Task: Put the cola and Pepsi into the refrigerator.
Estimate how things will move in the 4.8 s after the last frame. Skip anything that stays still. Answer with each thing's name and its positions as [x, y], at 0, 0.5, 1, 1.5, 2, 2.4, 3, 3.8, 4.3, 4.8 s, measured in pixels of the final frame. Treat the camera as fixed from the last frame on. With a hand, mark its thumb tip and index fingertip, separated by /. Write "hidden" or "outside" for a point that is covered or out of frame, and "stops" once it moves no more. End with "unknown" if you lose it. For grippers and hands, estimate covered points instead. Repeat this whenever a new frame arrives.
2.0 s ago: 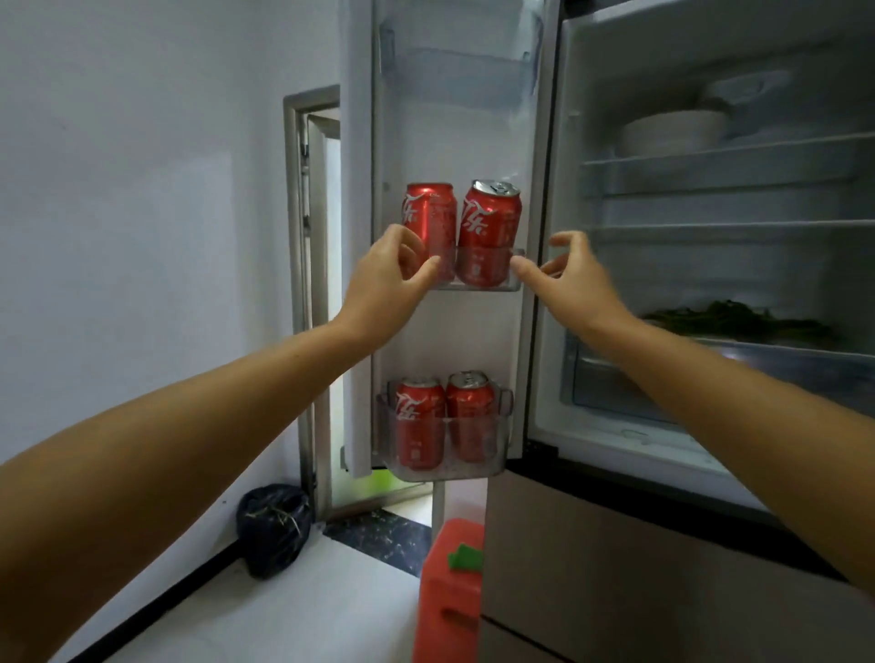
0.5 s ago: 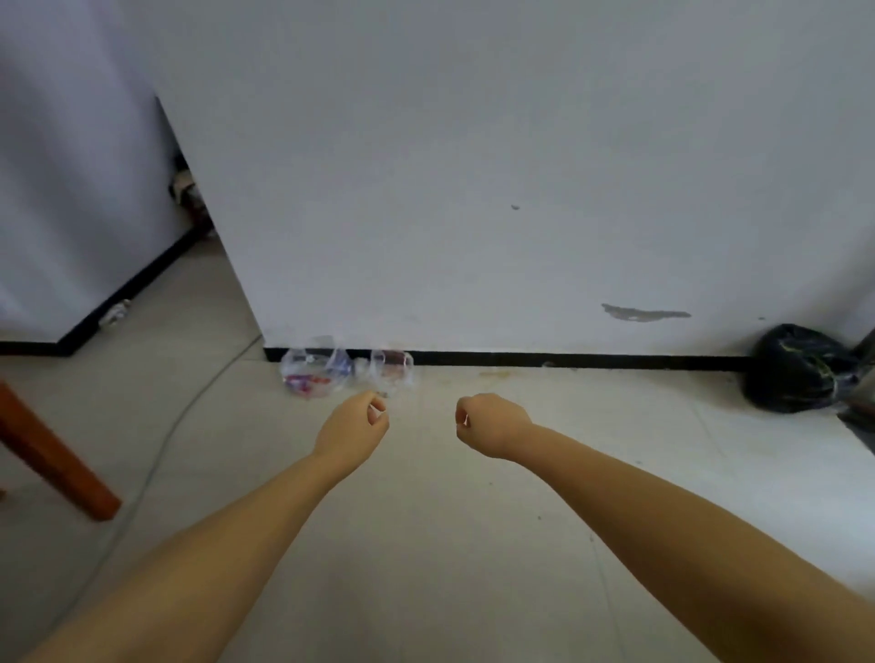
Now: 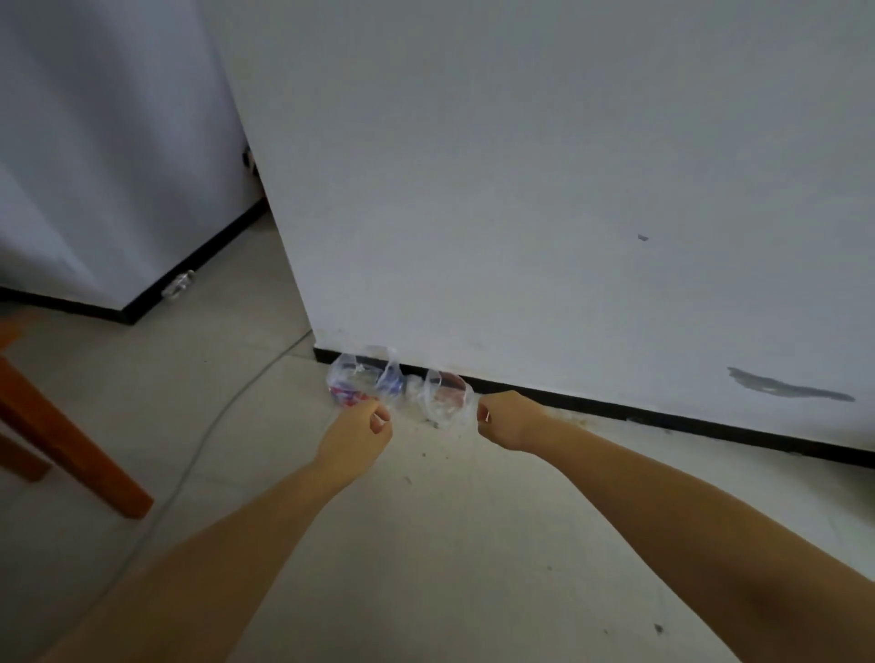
blue Pepsi can: hidden [346, 381] [346, 381] [346, 381] [354, 395] [363, 377] [363, 374] [363, 371] [356, 323] [388, 260]
blue Pepsi can: [390, 384] [390, 384] [390, 384] [390, 384] [389, 383] [388, 390] [387, 381] [382, 377] [383, 341] [412, 298]
left hand: [382, 421]/[386, 427] [325, 320]/[324, 322] [342, 329]/[341, 331] [367, 374]/[368, 378] [352, 397]/[361, 395] [363, 386]/[372, 374] [363, 384]/[370, 372] [365, 379]/[369, 369] [359, 334]/[362, 317] [392, 277]/[408, 259]
right hand: [485, 419]/[487, 423] [387, 329]/[388, 336] [379, 330]/[380, 336] [382, 386]/[379, 384] [390, 384]/[392, 374] [393, 391]/[393, 378] [385, 386]/[392, 374] [371, 377]/[383, 368] [374, 333]/[392, 331] [402, 283]/[429, 288]

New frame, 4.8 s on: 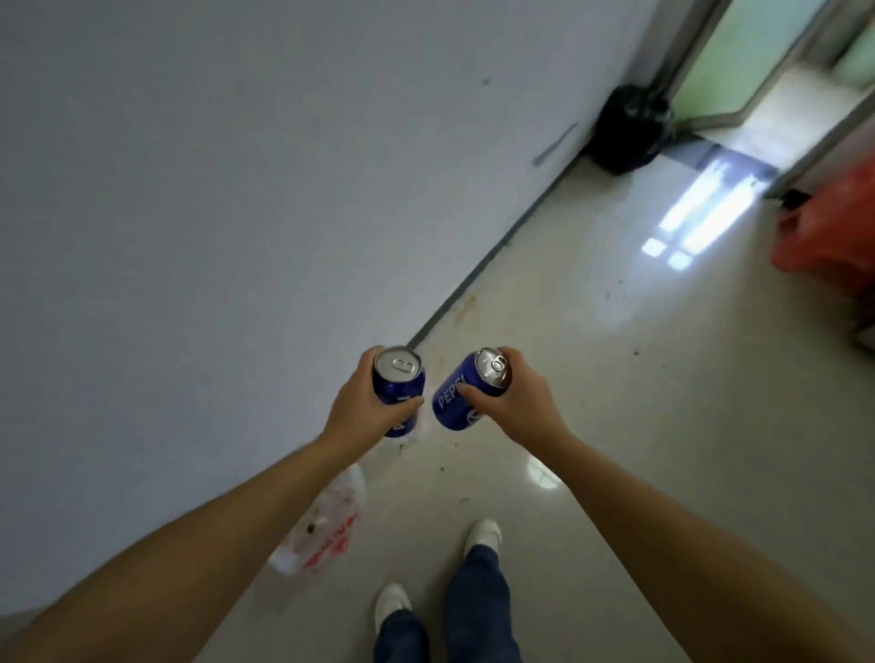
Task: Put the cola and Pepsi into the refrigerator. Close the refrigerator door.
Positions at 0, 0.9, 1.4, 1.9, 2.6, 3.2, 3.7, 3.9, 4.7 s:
blue Pepsi can: [398, 391] outside outside hidden hidden hidden hidden hidden hidden
left hand: [423, 401]/[402, 354] outside outside unknown

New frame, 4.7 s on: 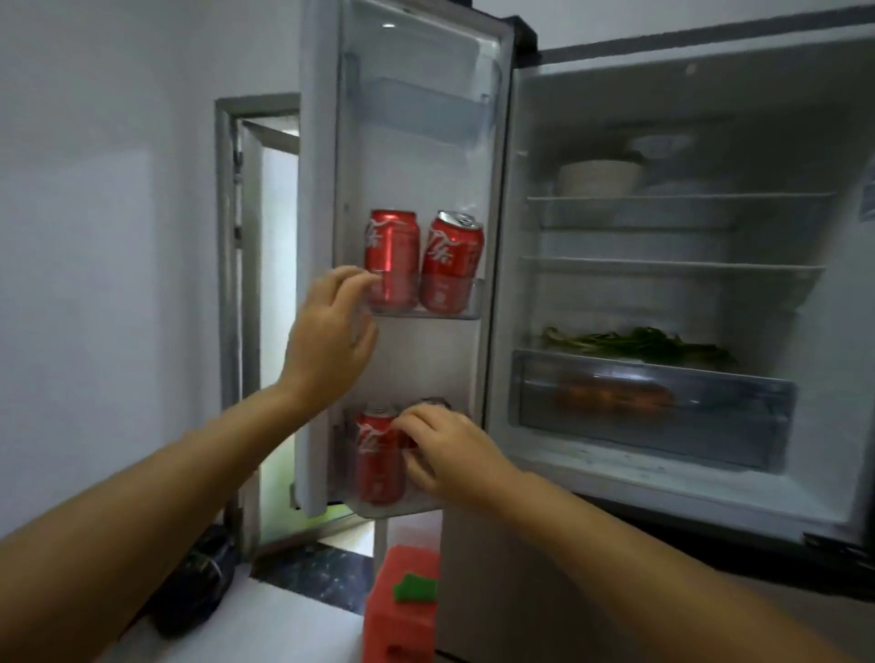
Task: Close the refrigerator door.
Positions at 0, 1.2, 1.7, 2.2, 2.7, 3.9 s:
refrigerator door with three shelves: [406, 260] [567, 314] [558, 289] [577, 306] [709, 306] [709, 306]
left hand: [366, 315]/[366, 280] [572, 328]/[537, 255] [679, 347]/[682, 291] [669, 354]/[674, 302] outside [789, 393]/[811, 361]
right hand: [405, 451]/[398, 429] [630, 490]/[641, 436] [634, 450]/[656, 407] [696, 452]/[694, 418] outside [807, 500]/[826, 438]

